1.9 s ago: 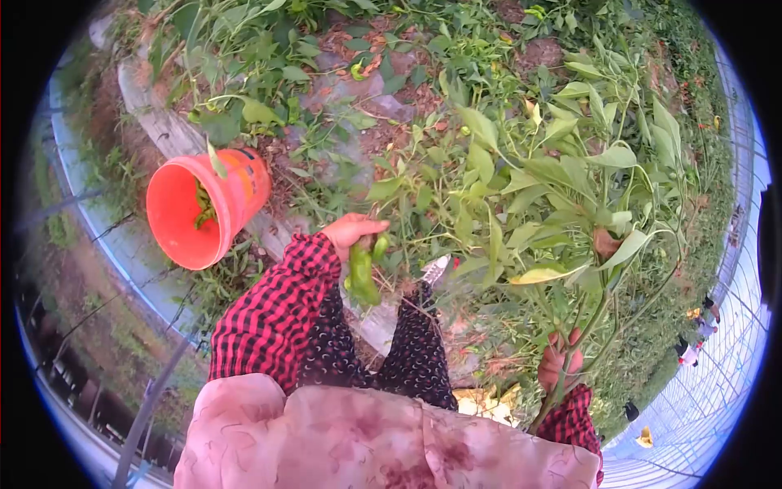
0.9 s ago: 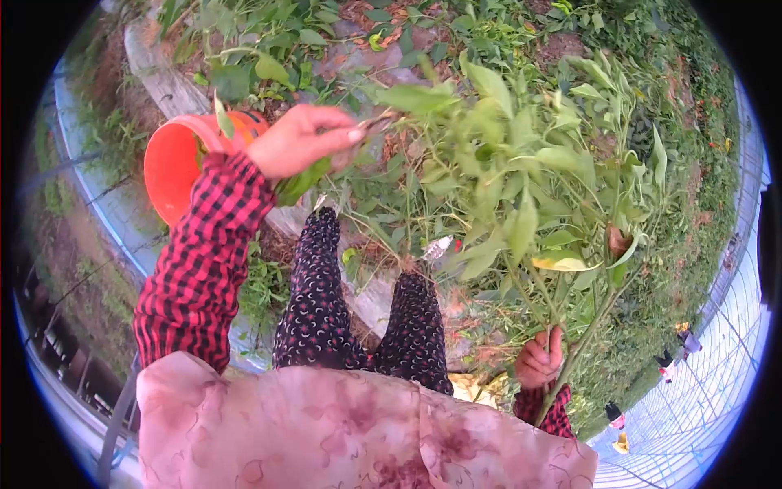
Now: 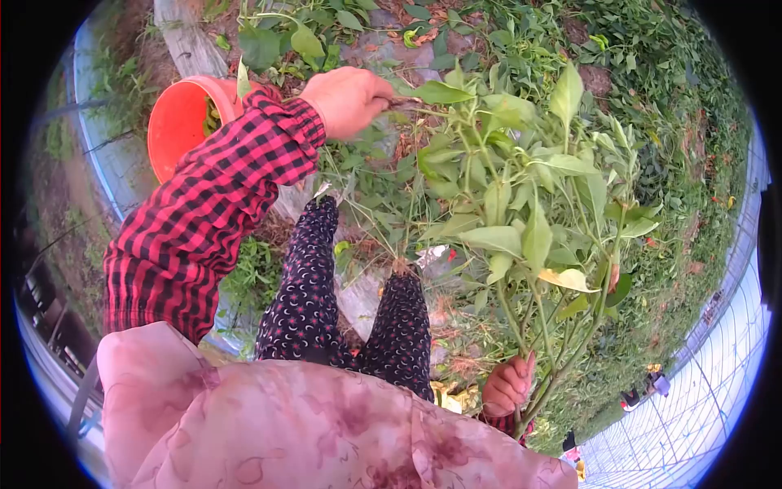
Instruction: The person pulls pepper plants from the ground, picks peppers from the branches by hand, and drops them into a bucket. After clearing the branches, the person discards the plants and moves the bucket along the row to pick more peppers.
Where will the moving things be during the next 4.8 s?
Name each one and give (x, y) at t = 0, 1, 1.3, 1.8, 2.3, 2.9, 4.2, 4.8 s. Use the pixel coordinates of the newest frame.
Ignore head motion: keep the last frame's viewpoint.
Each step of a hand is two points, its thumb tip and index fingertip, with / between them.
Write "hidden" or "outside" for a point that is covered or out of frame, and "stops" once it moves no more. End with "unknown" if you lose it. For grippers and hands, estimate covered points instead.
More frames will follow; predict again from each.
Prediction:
leafy pepper plant: (538, 214) (579, 215) (587, 218) (544, 226) (517, 233) (491, 245) (491, 226) (561, 269)
handful of green peppers: hidden (339, 245) hidden hidden hidden (378, 261) hidden (307, 232)
left hand: (381, 105)/(382, 100) (384, 231)/(383, 223) (368, 253)/(366, 248) (368, 268)/(364, 259) (383, 275)/(377, 265) (422, 244)/(428, 224) (378, 248)/(400, 211) (333, 216)/(339, 182)
right hand: (534, 353)/(527, 375) (548, 377)/(533, 394) (558, 340)/(550, 341) (515, 338)/(527, 329) (490, 348)/(504, 334) (479, 378)/(487, 362) (494, 367)/(503, 349) (539, 377)/(551, 369)

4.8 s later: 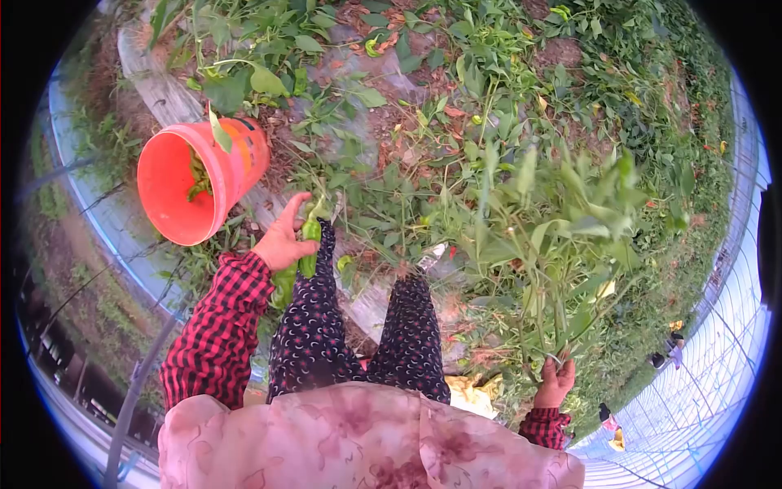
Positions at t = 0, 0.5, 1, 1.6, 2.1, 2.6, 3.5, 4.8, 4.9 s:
leafy pepper plant: (556, 251) (564, 273) (555, 272) (529, 257) hidden hidden hidden hidden hidden
handful of green peppers: (298, 259) (345, 298) (357, 311) (303, 301) (174, 196) (188, 168) hidden hidden hidden
pepper branch with a reddish pepper: hidden hidden hidden hidden hidden hidden (491, 112) (570, 171) (574, 175)
left hand: (319, 241)/(320, 207) (377, 260)/(378, 257) (386, 275)/(390, 269) (384, 319)/(390, 310) (146, 184)/(150, 175) (176, 194)/(181, 190) (215, 150)/(216, 153) (240, 97)/(242, 98) (236, 97)/(238, 97)
right hand: (549, 361)/(559, 351) (562, 368)/(562, 370) (524, 360)/(533, 361) (414, 306)/(409, 329) (411, 305)/(409, 321) (498, 322)/(494, 340) (485, 96)/(491, 100) (563, 114)/(555, 118) (562, 117)/(554, 121)

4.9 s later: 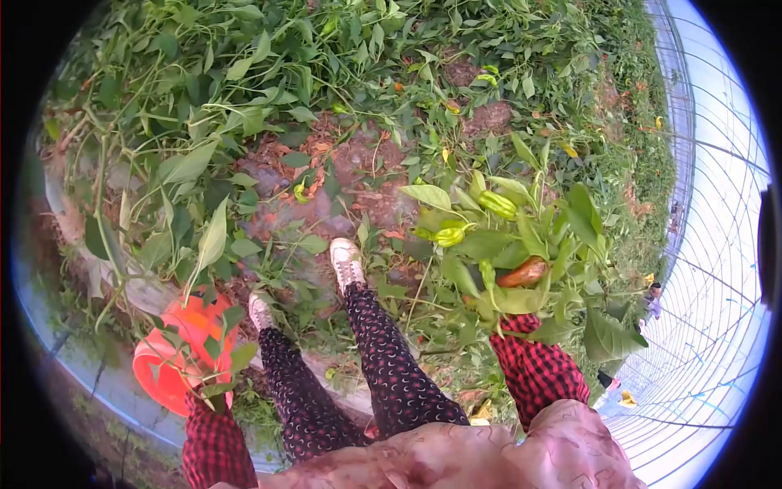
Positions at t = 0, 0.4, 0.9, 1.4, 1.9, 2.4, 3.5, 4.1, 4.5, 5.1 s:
pepper branch with a reddish pepper: (516, 253) (512, 284) (525, 273) (534, 278) (527, 311) (534, 269) stops
handful of green peppers: (496, 204) (480, 256) (475, 272) (304, 185) (311, 343) (301, 335) (324, 322) (342, 298) (370, 270) (353, 334)
pepper branch with a yellow leaf: hidden hidden hidden hidden (442, 183) (442, 183) (434, 180) (419, 195) (379, 206) (369, 245)
left hand: (199, 311)/(201, 306) (306, 402)/(308, 399) (472, 300)/(484, 274) (314, 196)/(302, 188) (321, 353)/(311, 343) (309, 338)/(304, 336) (333, 326)/(330, 323) (355, 300)/(354, 300) (377, 264)/(374, 261) (356, 332)/(357, 324)
right hand: (500, 269)/(492, 265) (503, 313)/(495, 308) (502, 313)/(497, 313) (497, 324)/(492, 325) (500, 372)/(493, 376) (454, 231)/(454, 227) (446, 210)/(454, 203) (446, 236)/(430, 238) (380, 281)/(376, 275) (397, 219)/(387, 223)

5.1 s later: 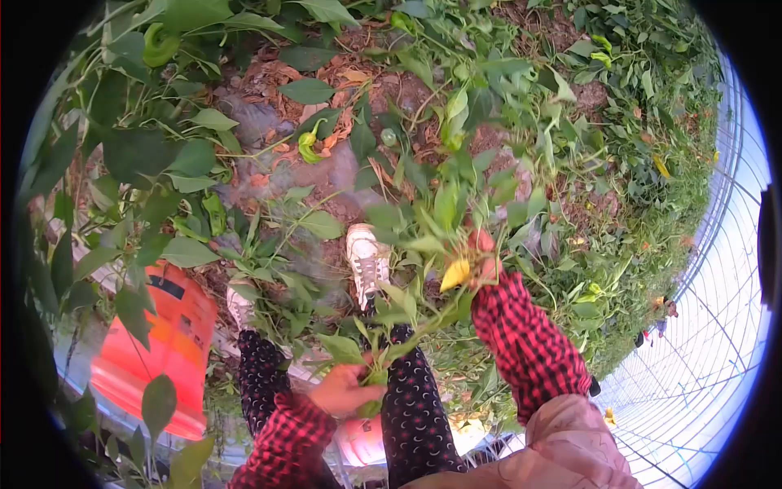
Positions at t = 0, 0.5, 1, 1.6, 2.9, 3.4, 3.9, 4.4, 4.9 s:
handful of green peppers: (373, 394) (370, 385) (359, 376) (347, 366) (342, 365) hidden hidden hidden hidden
pepper branch with a yellow leaf: (428, 275) (392, 305) (368, 310) hidden (301, 292) hidden hidden hidden hidden
leafy pepper stem: (507, 171) (500, 153) (539, 137) (640, 116) (484, 102) hidden hidden hidden hidden
leafy pepper branch: hidden hidden hidden (470, 208) (427, 140) (494, 219) hidden hidden hidden
left hand: (378, 394)/(380, 376) (381, 396)/(372, 384) (349, 362)/(341, 359) (345, 377)/(332, 369) (344, 371)/(339, 352) (341, 364)/(332, 333) (341, 373)/(330, 333) (328, 369)/(321, 347) (302, 338)/(272, 301)
right hand: (469, 218)/(448, 219) (522, 184)/(494, 187) (552, 188)/(541, 199) (655, 166)/(645, 172) (414, 177)/(432, 167) (434, 228)/(426, 220) (419, 273)/(398, 251) (316, 229)/(312, 200) (304, 296)/(328, 303)

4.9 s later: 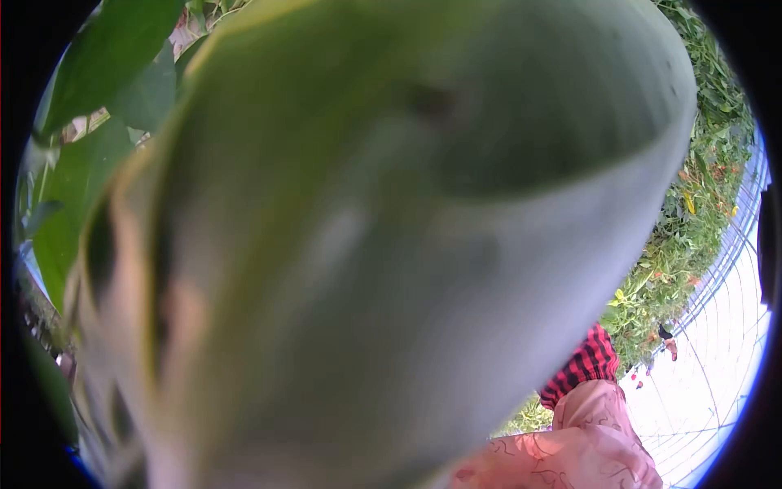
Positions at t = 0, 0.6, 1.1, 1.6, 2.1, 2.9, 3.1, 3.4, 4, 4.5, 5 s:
orange plastic bucket: (174, 301) (174, 301) (174, 301) (174, 301) (174, 301) (163, 316) (103, 296) (43, 288) (64, 234) (51, 242) (51, 242)
handful of green peppers: hidden (418, 287) (383, 336) (290, 452) (188, 360) (181, 308) hidden hidden hidden hidden hidden
pepper branch with a yellow leaf: hidden (421, 259) (400, 258) hidden hidden hidden hidden hidden hidden hidden hidden
leafy pepper branch: hidden (541, 253) (570, 286) (514, 306) hidden hidden hidden hidden hidden hidden hidden
large pepper plant with roots: (205, 105) (205, 105) (205, 105) (205, 105) (205, 105) (205, 105) (205, 105) (205, 105) hidden outside (649, 183)
left hand: (417, 278)/(395, 233) (448, 331)/(455, 319) (397, 326)/(398, 308) (235, 432)/(259, 414) (166, 386)/(157, 366) (195, 387)/(191, 364) (136, 378)/(135, 363) (75, 373)/(75, 365) (98, 300)/(99, 291) unknown
right hand: (424, 235)/(436, 249) (504, 332)/(517, 328) (511, 428)/(511, 424) (502, 402)/(500, 388) (186, 441)/(161, 407) outside (314, 273)/(328, 211) unknown

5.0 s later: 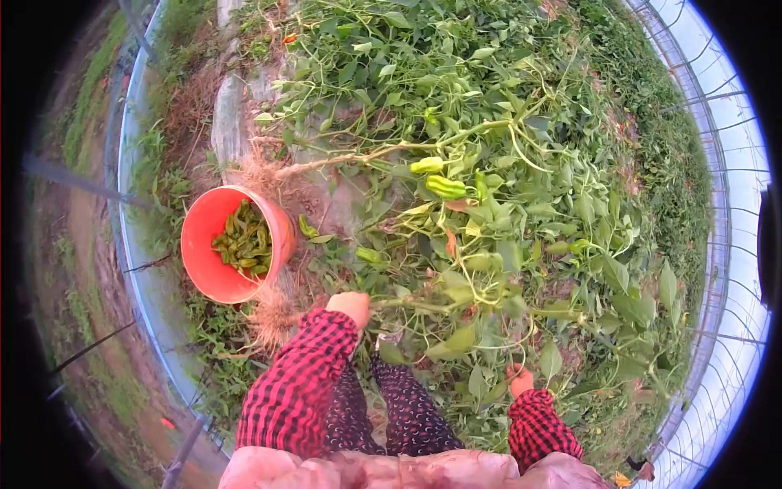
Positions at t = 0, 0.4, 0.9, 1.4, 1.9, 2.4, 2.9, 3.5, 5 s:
large pepper plant with roots: (513, 300) (508, 310) (552, 314) (557, 202) (636, 273) (715, 273) (741, 312) (729, 357) (642, 307)
left hand: (364, 309)/(359, 307) (385, 354)/(383, 349) (436, 363)/(432, 357) (442, 388)/(450, 365) (421, 411)/(418, 385) (566, 435)/(592, 392) (599, 347)/(636, 250) (496, 397)/(497, 361) (299, 85)/(303, 76)
right hand: (507, 368)/(507, 366) (438, 327)/(434, 332) (497, 320)/(490, 317) (561, 268)/(557, 268) (624, 390)/(618, 382) (650, 428)/(648, 412) (671, 461)/(674, 438) outside outside

